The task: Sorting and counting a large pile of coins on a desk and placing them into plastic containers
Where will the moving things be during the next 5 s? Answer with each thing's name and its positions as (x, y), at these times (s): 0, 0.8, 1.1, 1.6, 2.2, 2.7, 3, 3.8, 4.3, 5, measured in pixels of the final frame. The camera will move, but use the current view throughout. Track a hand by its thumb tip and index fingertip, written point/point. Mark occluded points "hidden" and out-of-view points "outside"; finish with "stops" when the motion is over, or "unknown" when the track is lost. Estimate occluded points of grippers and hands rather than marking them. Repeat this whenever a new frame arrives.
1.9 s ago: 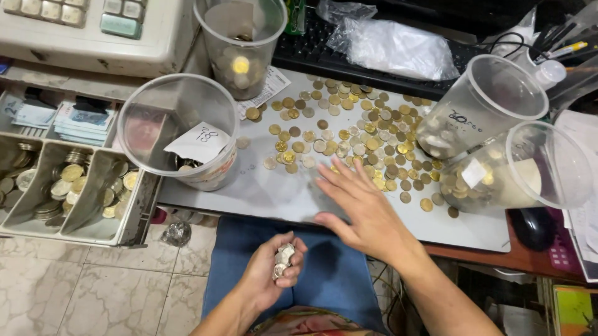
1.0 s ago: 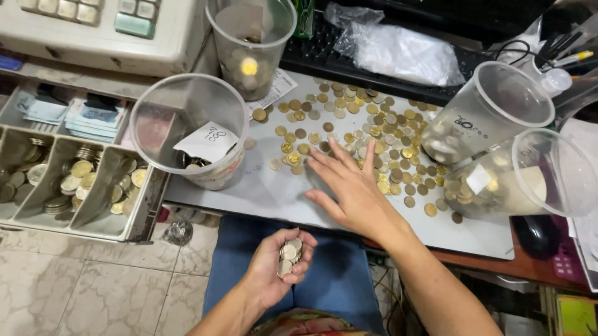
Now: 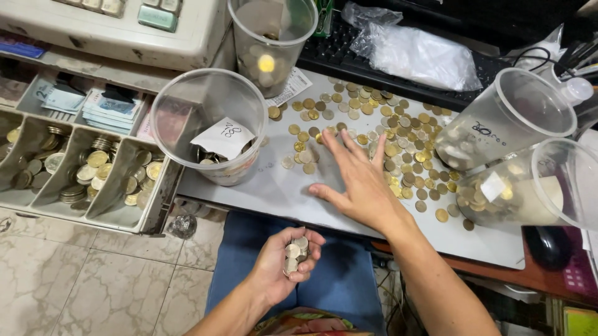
handful of silver coins: (295, 255) (297, 255) (297, 255) (297, 254) (303, 254) (307, 256) (311, 256) stops
pile of loose gold and bronze coins: (378, 131) (378, 134) (382, 133) (388, 135) (386, 136) (394, 137) (392, 137) (382, 138) (382, 138) (378, 132)
left hand: (305, 231)/(320, 241) (304, 232)/(323, 239) (305, 233)/(322, 241) (306, 232)/(323, 241) (312, 235)/(328, 243) (316, 236)/(333, 245) (319, 235)/(334, 245) (320, 236)/(334, 242) (323, 236)/(340, 245) (321, 235)/(340, 245)
right hand: (307, 191)/(319, 132) (316, 227)/(326, 180) (306, 209)/(316, 151) (307, 196)/(333, 143) (330, 226)/(342, 176) (334, 196)/(345, 147) (344, 248)/(350, 209) (352, 242)/(342, 208) (347, 247)/(337, 212) (343, 192)/(347, 148)

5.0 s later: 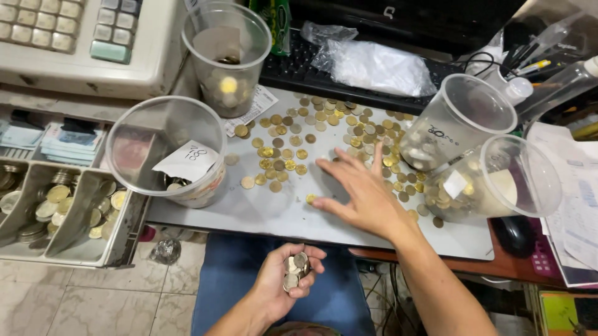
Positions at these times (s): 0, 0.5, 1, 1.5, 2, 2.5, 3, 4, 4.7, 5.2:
handful of silver coins: (295, 270) (300, 274) (303, 272) (295, 271) (298, 271) (306, 274) (304, 273) (305, 276) (312, 278) (315, 277)
pile of loose gold and bronze coins: (341, 145) (339, 146) (338, 146) (339, 143) (340, 145) (346, 149) (346, 149) (347, 150) (354, 152) (355, 151)
left hand: (302, 249)/(322, 257) (306, 251)/(325, 260) (309, 249)/(329, 255) (301, 249)/(320, 255) (305, 249)/(323, 255) (310, 251)/(323, 260) (310, 251)/(327, 257) (312, 252)/(330, 257) (318, 256)/(331, 266) (322, 255)/(339, 263)
right hand: (315, 205)/(317, 162) (307, 185)/(311, 135) (319, 273)/(302, 225) (288, 192)/(284, 154) (312, 207)/(311, 163) (328, 287)/(321, 234) (320, 219)/(321, 172) (336, 248)/(346, 192) (302, 231)/(315, 178) (333, 220)/(345, 174)

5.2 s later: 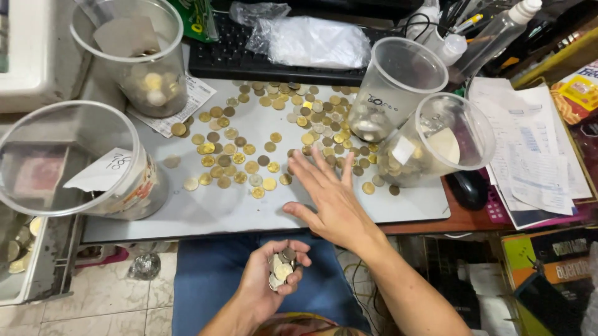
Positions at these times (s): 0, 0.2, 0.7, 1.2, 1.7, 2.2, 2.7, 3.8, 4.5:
right hand: (286, 207)/(292, 159) (297, 228)/(304, 179) (292, 202)/(295, 154) (297, 262)/(287, 225) (292, 179)/(298, 134) (304, 206)/(305, 164) (289, 251)/(283, 219) (295, 149)/(305, 111) (309, 143)/(334, 113)

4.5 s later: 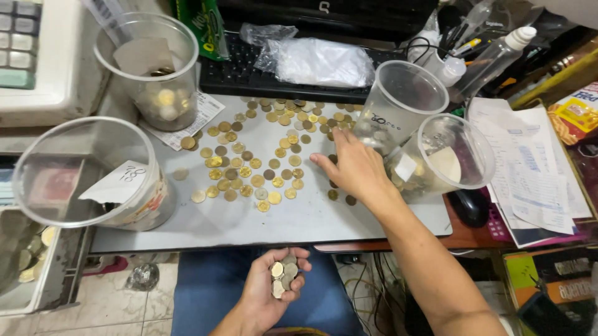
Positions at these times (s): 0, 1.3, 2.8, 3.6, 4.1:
pile of loose gold and bronze coins: (297, 149) (286, 145) (284, 152) stops
left hand: (286, 252)/(305, 254) (281, 253)/(299, 254) (291, 252)/(309, 255) (283, 243)/(292, 253) (281, 251)/(300, 259)
right hand: (311, 158)/(336, 129) (289, 170)/(294, 134) (302, 284)/(293, 237) (273, 270)/(276, 260) (322, 206)/(325, 205)

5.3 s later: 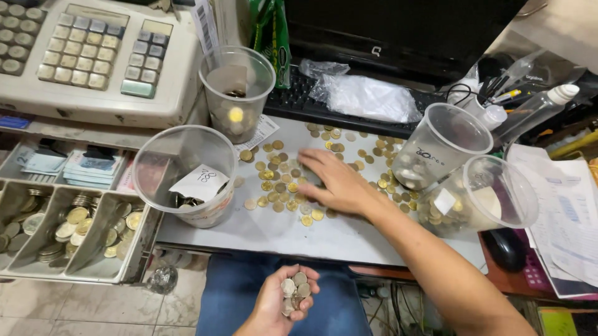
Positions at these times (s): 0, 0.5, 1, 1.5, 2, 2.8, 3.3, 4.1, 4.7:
left hand: (298, 268)/(314, 276) (303, 268)/(320, 276) (302, 269)/(319, 277) (294, 268)/(310, 275) (288, 265)/(305, 268) stops
right hand: (299, 186)/(298, 157) (313, 254)/(300, 207) (315, 222)/(313, 188) (312, 222)/(316, 195) (300, 273)/(283, 228) (312, 288)/(296, 242) (327, 206)/(328, 164) (322, 205)/(317, 174) (318, 187)/(315, 163)

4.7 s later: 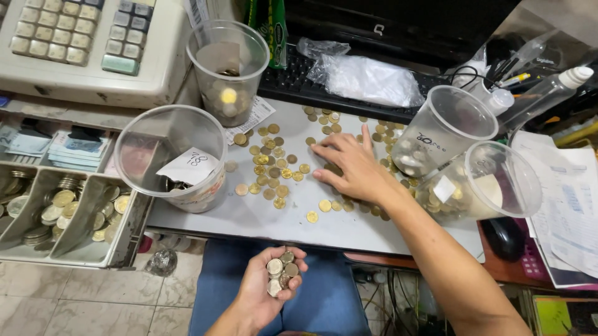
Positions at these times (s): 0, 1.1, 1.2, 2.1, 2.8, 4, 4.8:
handful of silver coins: (281, 273) (283, 276) (282, 275) (277, 271) (98, 226) hidden hidden
white paper slip with handwritten numbers: (190, 166) (190, 166) (190, 166) (190, 166) hidden (365, 211) (346, 210)
pile of loose gold and bronze coins: (329, 159) (331, 161) (330, 161) (313, 160) stops
left hand: (284, 251)/(301, 254) (286, 252)/(302, 258) (285, 252)/(301, 257) (278, 248)/(295, 253) (96, 161)/(114, 185) (369, 271)/(366, 217) (366, 260)/(358, 231)
right hand: (314, 172)/(312, 148) (323, 183)/(326, 147) (320, 185)/(318, 152) (265, 248)/(248, 221) (207, 111)/(218, 126) (379, 243)/(378, 231) (475, 251)/(472, 244)

